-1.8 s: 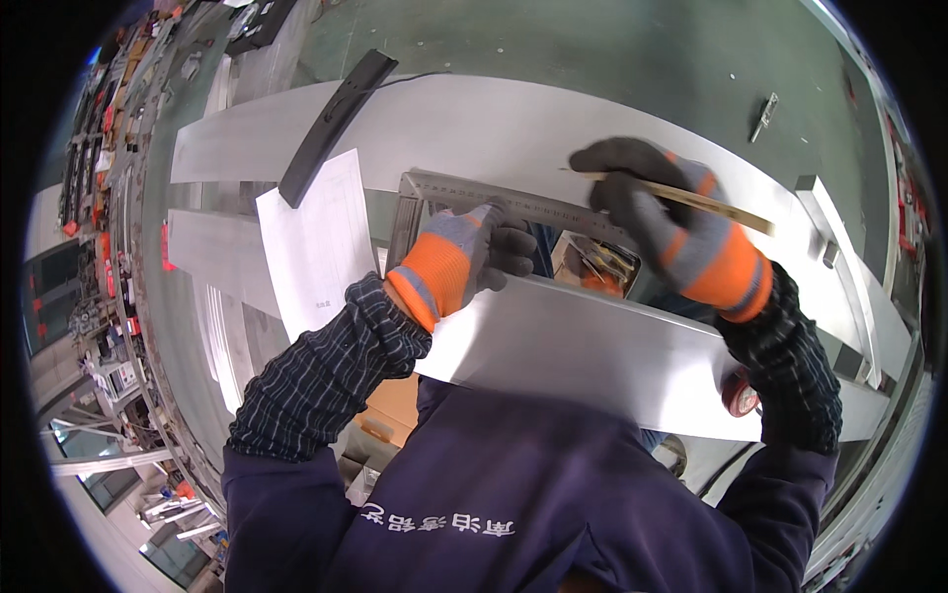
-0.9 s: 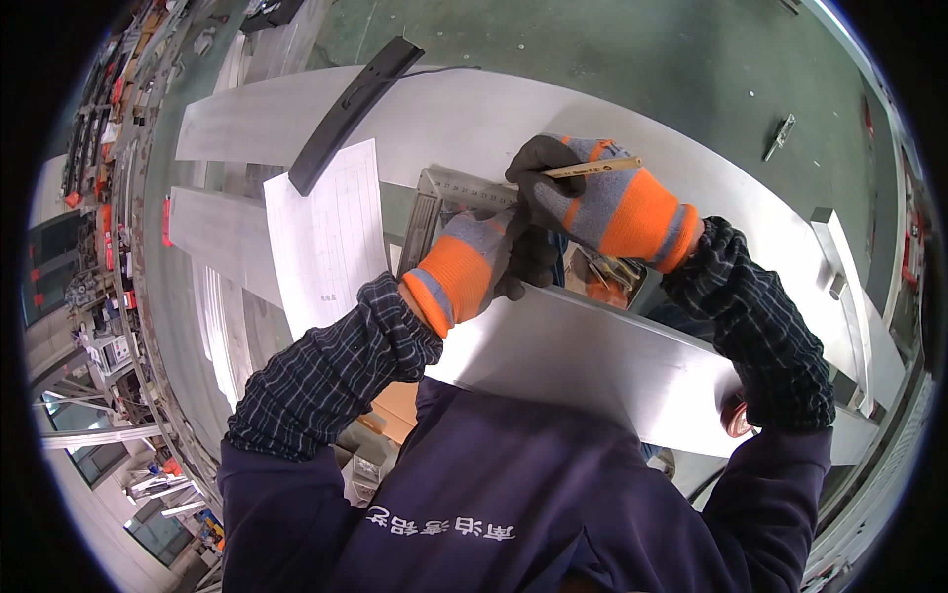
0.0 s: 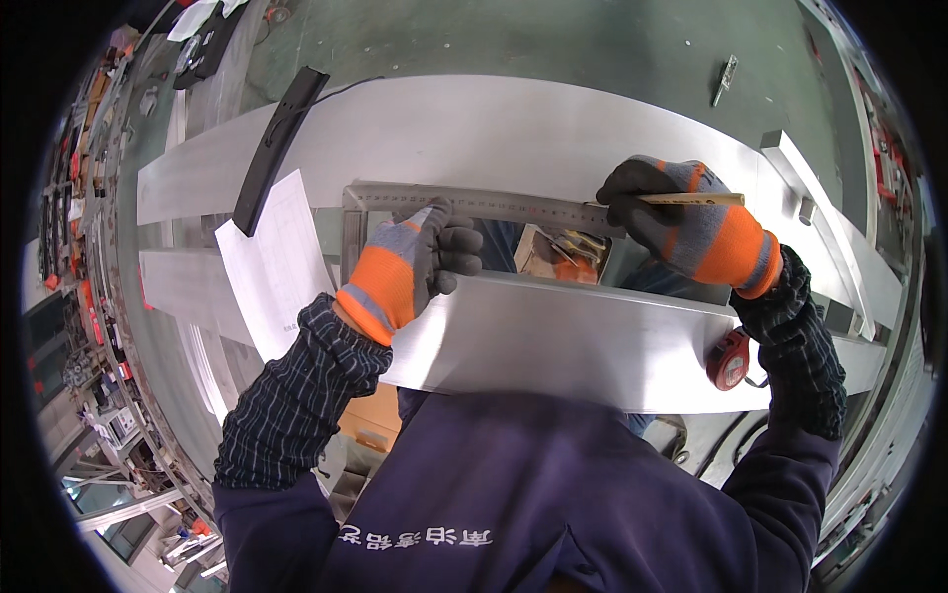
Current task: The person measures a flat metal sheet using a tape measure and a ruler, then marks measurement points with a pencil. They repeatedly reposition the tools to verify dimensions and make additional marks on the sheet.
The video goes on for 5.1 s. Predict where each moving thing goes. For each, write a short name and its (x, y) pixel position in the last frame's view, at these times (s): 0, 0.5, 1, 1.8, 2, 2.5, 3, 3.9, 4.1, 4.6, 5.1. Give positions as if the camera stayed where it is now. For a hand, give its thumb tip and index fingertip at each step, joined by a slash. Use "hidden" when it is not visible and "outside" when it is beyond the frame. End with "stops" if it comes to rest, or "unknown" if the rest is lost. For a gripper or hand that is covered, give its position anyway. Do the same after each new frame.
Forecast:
steel try square ruler: (467, 202) (468, 204) (468, 203) (466, 184) (476, 180) (475, 179) (477, 181) (469, 177) (469, 177) (475, 178) (477, 179)
wooden pencil: (675, 199) (698, 209) (660, 232) (666, 220) stops
left hand: (441, 198)/(463, 225) (440, 200)/(459, 227) (438, 202)/(462, 231) (408, 227)/(375, 168) (373, 231)/(370, 178) (356, 228)/(384, 182) (360, 235)/(391, 181) (367, 234)/(401, 186) stops
right hand: (626, 209)/(612, 202) (648, 217)/(634, 207) (635, 245)/(627, 196) (642, 220)/(639, 187) (638, 223)/(636, 182) (634, 221)/(642, 192) (636, 220)/(640, 189) (647, 210)/(640, 182) (648, 209)/(641, 181) (638, 219)/(652, 182) (632, 220)/(650, 176)

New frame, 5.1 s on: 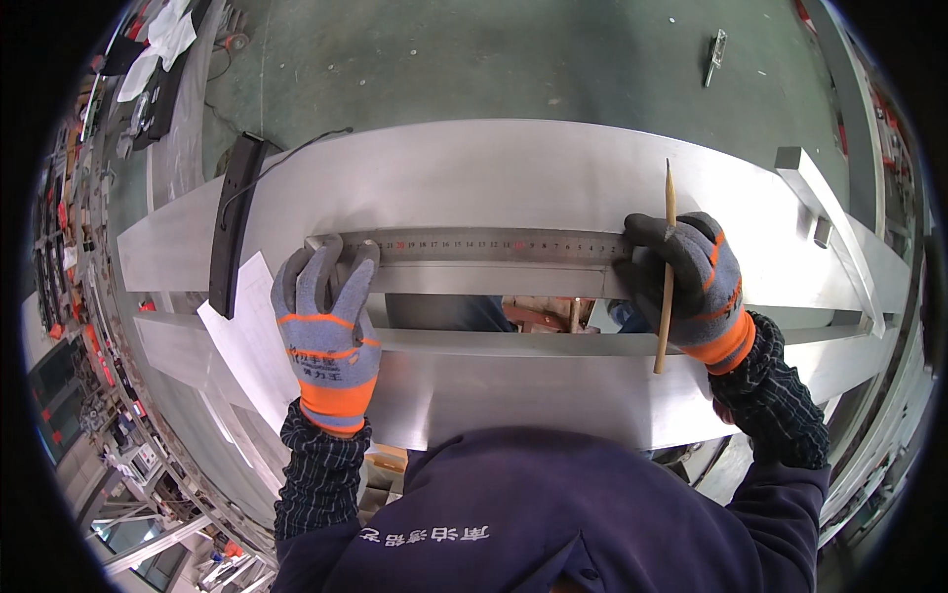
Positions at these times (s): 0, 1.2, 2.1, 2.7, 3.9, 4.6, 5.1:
steel try square ruler: (449, 246) (454, 239) (409, 238) (410, 238) (461, 230) (433, 390) (444, 386)
wooden pencil: (668, 267) (688, 266) (471, 174) (479, 179) (785, 240) (612, 416) (591, 388)
left hand: (341, 305)/(375, 259) (348, 302)/(379, 252) (363, 300)/(386, 257) (361, 301)/(385, 256) (340, 302)/(363, 251) (366, 412)/(358, 383) (402, 421)/(359, 379)
right hand: (630, 266)/(651, 233) (661, 259)/(663, 197) (422, 225)/(424, 210) (436, 227)/(445, 208) (744, 238)/(714, 214) (586, 418)/(592, 394) (598, 385)/(570, 360)

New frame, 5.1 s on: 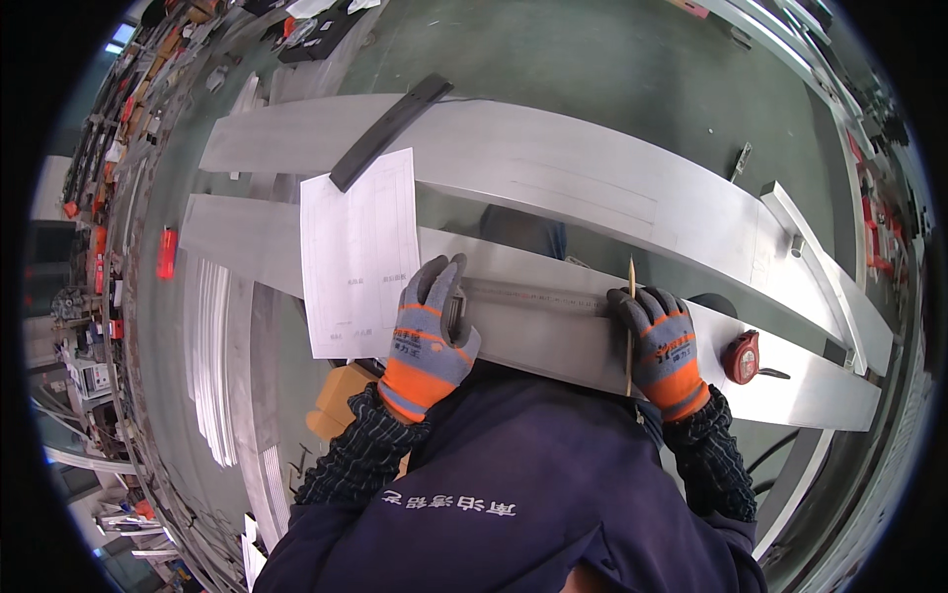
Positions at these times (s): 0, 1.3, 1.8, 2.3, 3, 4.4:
left hand: (463, 327)/(455, 261) (363, 271)/(351, 236) (382, 282)/(370, 220) (380, 285)/(364, 232) stops

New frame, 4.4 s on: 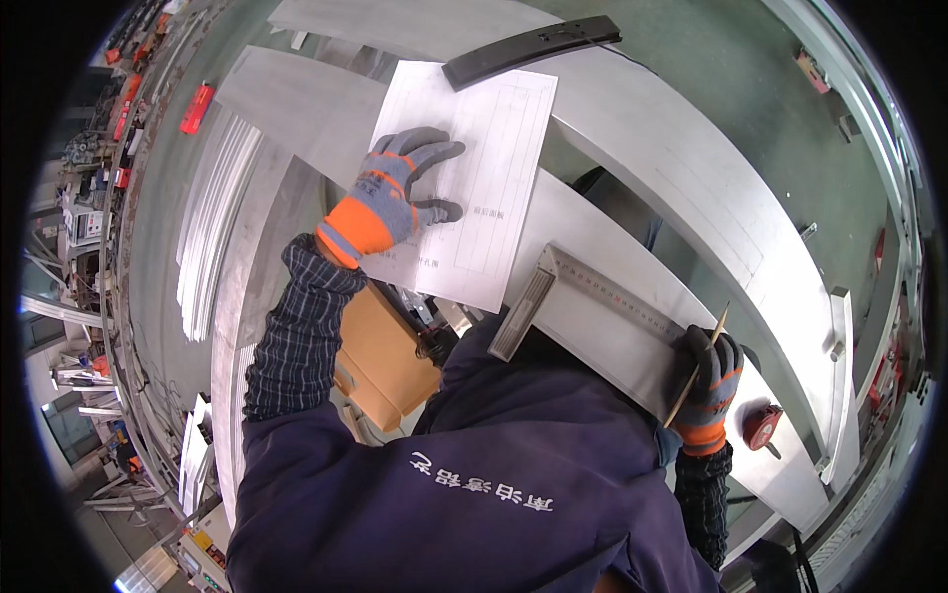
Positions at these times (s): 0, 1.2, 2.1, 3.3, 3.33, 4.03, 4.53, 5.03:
steel try square ruler: (597, 286) (601, 284) (598, 284) (596, 286) (597, 287) (640, 340) (645, 205) (641, 202)
wooden pencil: (698, 368) (700, 368) (699, 367) (695, 368) (696, 368) (772, 376) (725, 357) (724, 366)
left hand: (451, 212)/(460, 149) (453, 210)/(461, 147) (451, 210)/(461, 148) (507, 238)/(520, 157) (529, 264)/(551, 182) (568, 321)/(578, 284) (655, 276)/(649, 232) (658, 271)/(650, 236)
right hand: (688, 355)/(692, 333) (690, 358)/(693, 332) (690, 355)/(692, 334) (692, 354)/(696, 334) (690, 355)/(695, 334) (746, 384)/(765, 358) (683, 354)/(729, 307) (659, 359)/(726, 319)

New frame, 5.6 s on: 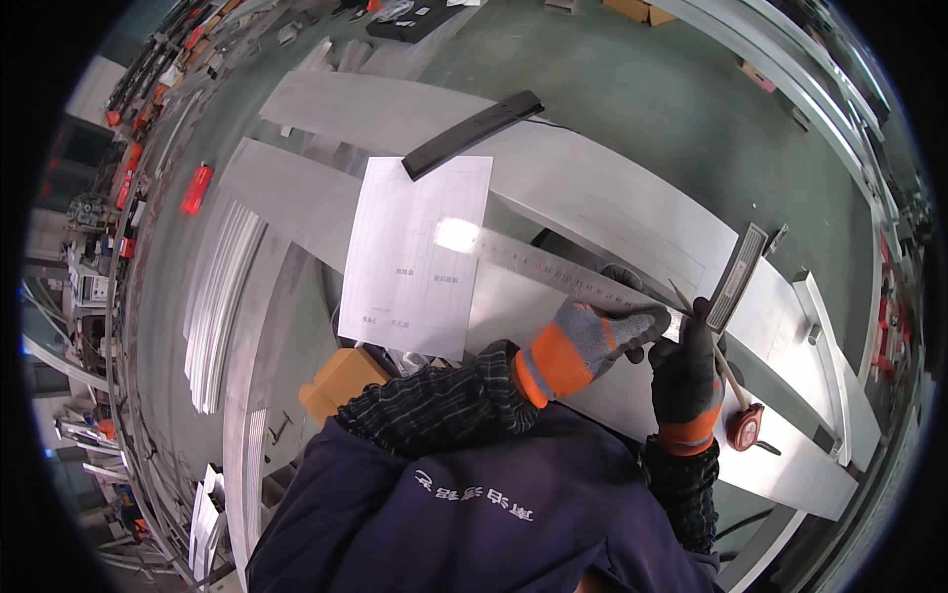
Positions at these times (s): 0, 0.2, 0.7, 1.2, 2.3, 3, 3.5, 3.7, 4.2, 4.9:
steel try square ruler: (581, 282) (644, 249) (696, 263) (723, 245) (655, 289) (642, 294) stops
wooden pencil: (713, 344) (748, 349) (767, 380) (789, 373) (750, 371) (733, 371) stops
long black lock panel with wire: (472, 132) (472, 132) (475, 125) (479, 111) (620, 307) (602, 303) (595, 303) (594, 301) (593, 299) (612, 309)
left hand: (653, 322)/(647, 277) (593, 281)/(577, 201) (436, 163)/(406, 134) (420, 117)/(407, 102) (560, 261)/(549, 211) (548, 257)/(541, 217) (533, 253)/(525, 214) (531, 253)/(525, 211) (533, 252)/(524, 213) (556, 265)/(548, 226)
right hand: (693, 337)/(697, 302) (734, 333)/(739, 300) (761, 356)/(763, 322) (792, 345)/(787, 312) (711, 356)/(745, 327) (727, 340)/(720, 319) (723, 340)/(717, 318) (722, 339)/(716, 319) (720, 338)/(716, 319) (729, 343)/(722, 324)

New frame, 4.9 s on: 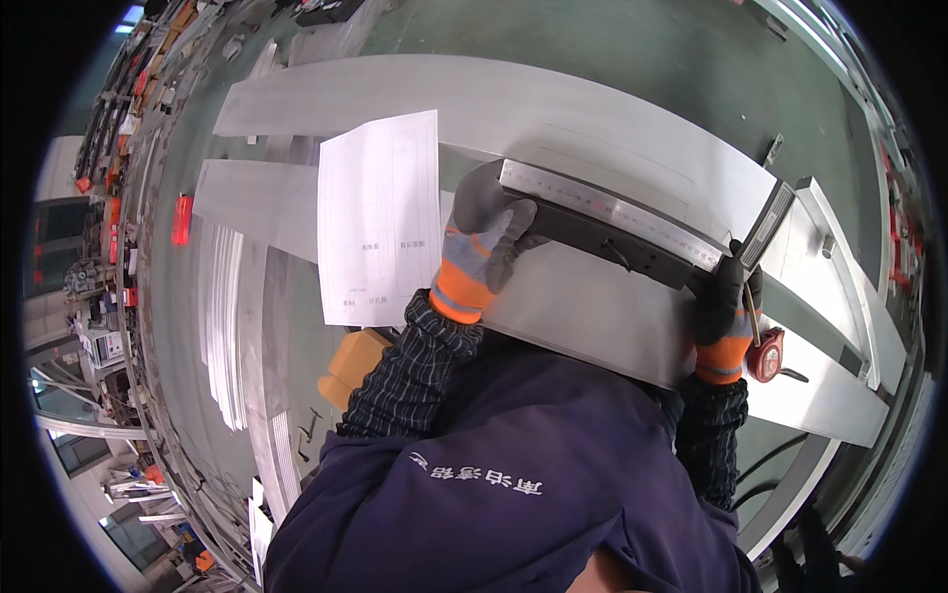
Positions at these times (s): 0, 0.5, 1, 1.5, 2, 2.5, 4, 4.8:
steel try square ruler: (634, 219) (633, 225) (629, 223) (635, 223) (640, 223) (632, 221) (657, 212) (640, 214)
long black lock panel with wire: (600, 242) (591, 239) (588, 240) (584, 237) (579, 234) (582, 235) (617, 240) (617, 240)
left hand: (526, 205)/(511, 166) (510, 203)/(494, 160) (508, 203)/(494, 159) (505, 201)/(489, 158) (497, 197)/(483, 157) (500, 201)/(484, 157) (564, 210)/(533, 155) (540, 206)/(519, 155)

